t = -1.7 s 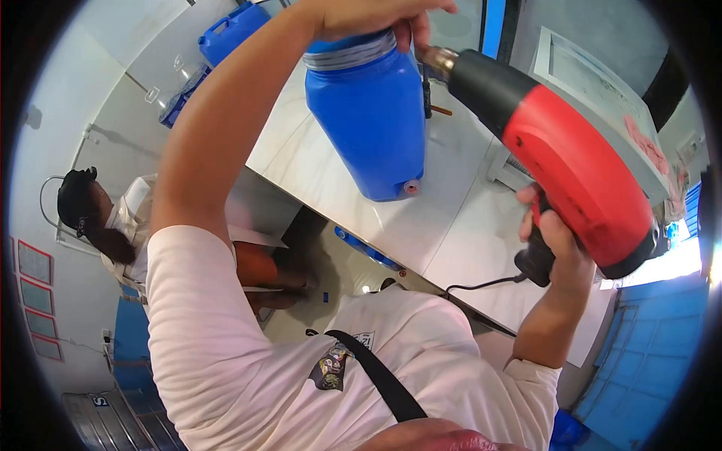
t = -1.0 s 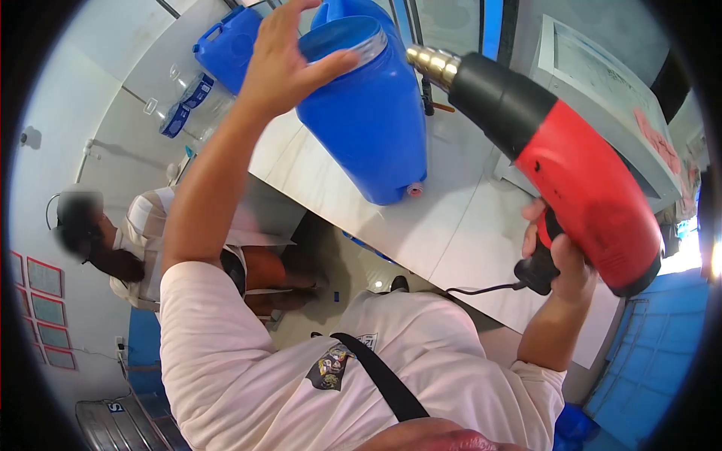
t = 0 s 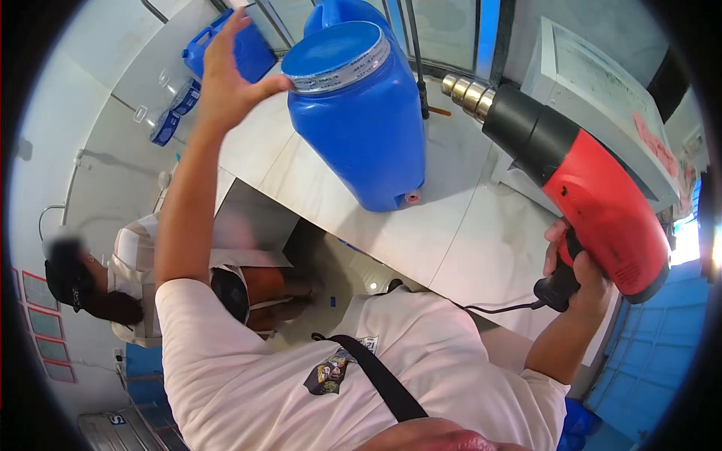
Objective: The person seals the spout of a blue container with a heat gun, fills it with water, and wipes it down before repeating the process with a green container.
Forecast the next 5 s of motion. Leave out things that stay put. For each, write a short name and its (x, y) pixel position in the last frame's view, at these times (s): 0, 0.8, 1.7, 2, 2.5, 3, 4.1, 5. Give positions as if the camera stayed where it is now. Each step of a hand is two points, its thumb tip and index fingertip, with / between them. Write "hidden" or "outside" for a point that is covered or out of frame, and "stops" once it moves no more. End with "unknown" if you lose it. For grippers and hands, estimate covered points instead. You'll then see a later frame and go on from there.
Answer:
blue water container with spout: (359, 115) (359, 115) (367, 131) (385, 275) (422, 357) (463, 357) (575, 366) (575, 366)
red and black heat gun: (573, 186) (641, 68) hidden hidden (592, 64) stops
left hand: (293, 84)/(245, 5) (354, 76)/(353, 1) (340, 44)/(338, 33) (317, 155)/(305, 152) (395, 369)/(394, 354) (460, 364)/(458, 353) (551, 388)/(551, 387) outside
right hand: (586, 251)/(562, 214) (626, 81)/(628, 94) (457, 296)/(457, 287) (437, 316)/(416, 295) (470, 371)/(473, 362) outside (448, 444)/(443, 442) (413, 423)/(408, 416)

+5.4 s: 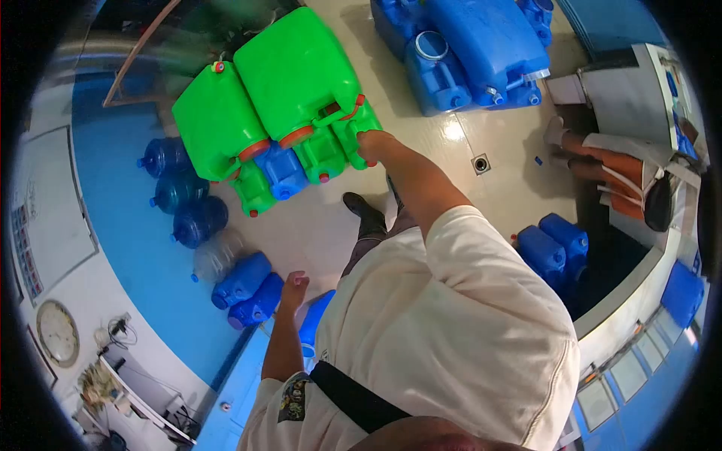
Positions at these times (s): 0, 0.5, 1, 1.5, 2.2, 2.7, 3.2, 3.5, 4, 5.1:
green water container: (298, 77) (298, 77) (298, 80) (261, 154) (416, 427) (594, 422) (602, 403) (602, 404) (607, 397) (607, 397)
large orange screw lid: (297, 136) (297, 136) (294, 141) (189, 140) outside (597, 446) (613, 426) (618, 421) stops
left hand: (307, 278)/(302, 272) (287, 266)/(283, 261) (299, 312)/(294, 308) (281, 284)/(271, 278) (496, 408)/(495, 409) (602, 444)/outside (618, 416)/(624, 417) (609, 421)/(622, 423) (611, 421)/(625, 425) (554, 442)/(554, 438)
right hand: (361, 154)/(363, 146) (326, 153)/(327, 143) (322, 125)/(322, 115) (237, 114)/(237, 106) outside (598, 441)/(595, 434) (518, 435)/(515, 433) (512, 427)/(509, 424) (509, 427)/(508, 426) (556, 442)/(550, 447)

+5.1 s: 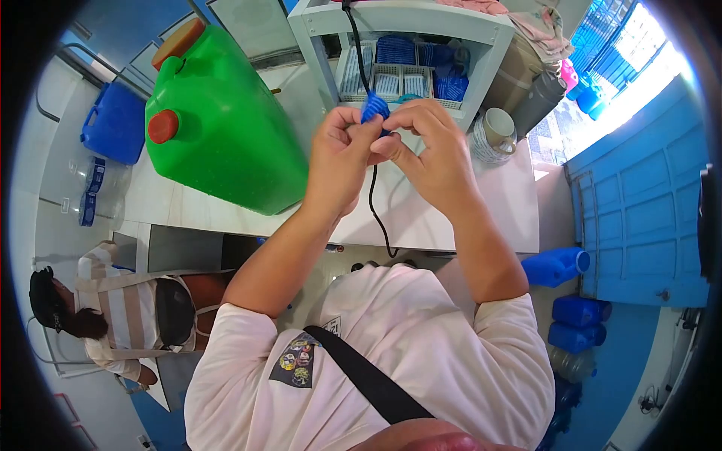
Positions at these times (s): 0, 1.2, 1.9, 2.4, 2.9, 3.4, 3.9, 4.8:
red and black heat gun: hidden outside outside outside (415, 116) (350, 124) (332, 121) outside
blue shrink seal sleeve: (375, 110) (147, 145) (165, 127) (168, 124) (175, 122) (174, 120) (174, 120) (171, 124)
left hand: (377, 115)/(372, 118) (135, 156)/(134, 147) (165, 139)/(148, 111) (162, 141)/(144, 122) (162, 141)/(170, 98) (157, 142)/(147, 101) (177, 137)/(142, 75) (165, 67)/(152, 70)
right hand: (377, 146)/(395, 118) outside outside (466, 68)/(438, 14) (434, 189)/(422, 132) (368, 199)/(356, 150) (371, 186)/(346, 142) outside/(406, 3)

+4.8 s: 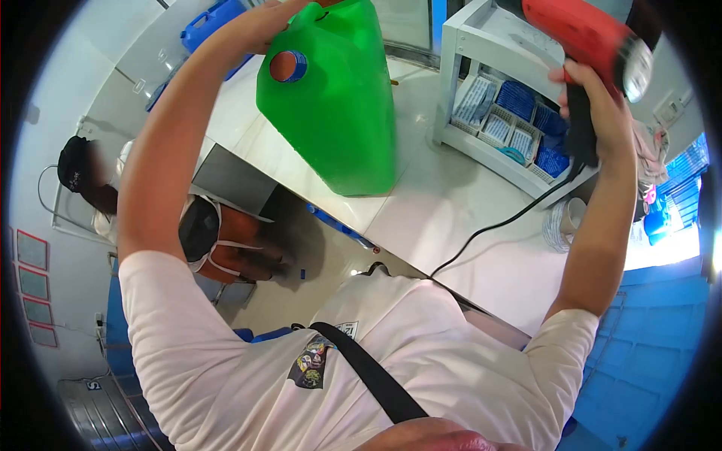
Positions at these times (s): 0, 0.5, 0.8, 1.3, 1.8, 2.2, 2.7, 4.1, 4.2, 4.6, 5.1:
red and black heat gun: (584, 39) (553, 43) (548, 46) stops
green water container: (331, 101) (323, 105) (288, 114) (312, 88) (319, 106) (303, 63) (294, 64) (305, 73) stops
large orange screw lid: (329, 2) (309, 39) (244, 76) (417, 155) (444, 158) (453, 169) (456, 174) (423, 180) (429, 188) stops
blue shrink seal sleeve: (289, 67) (284, 71) (280, 74) (274, 80) (370, 161) (383, 113) hidden hidden hidden hidden hidden
left hand: (310, 10)/(292, 7) (254, 32)/(262, 13) (256, 28)/(257, 45) (384, 140)/(370, 103) (427, 173)/(428, 149) (395, 131)/(397, 121) outside (345, 131)/(362, 141) (345, 132)/(361, 138) (348, 138)/(366, 151) (418, 152)/(422, 155)
right hand: (569, 64)/(560, 76) (576, 31)/(583, 9) (429, 123)/(435, 110) (471, 133)/(450, 159) (443, 154)/(448, 163) (439, 190)/(469, 145) (462, 172)/(460, 164) (424, 190)/(434, 163) (451, 155)/(465, 134) (495, 128)/(508, 124) (425, 171)/(434, 154)

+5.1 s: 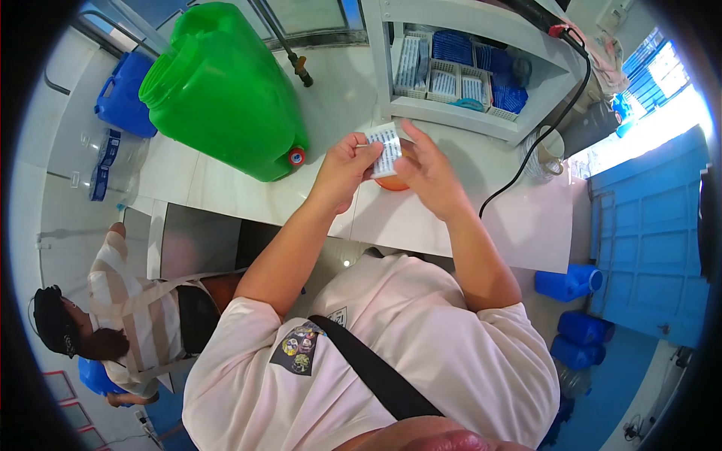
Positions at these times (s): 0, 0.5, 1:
white printed shrink seal sleeve: (384, 150) (412, 147) (386, 151)
left hand: (377, 142)/(381, 142) (402, 139)/(399, 129) (375, 147)/(377, 140)
right hand: (394, 161)/(394, 137) (432, 154)/(434, 150) (391, 146)/(390, 139)

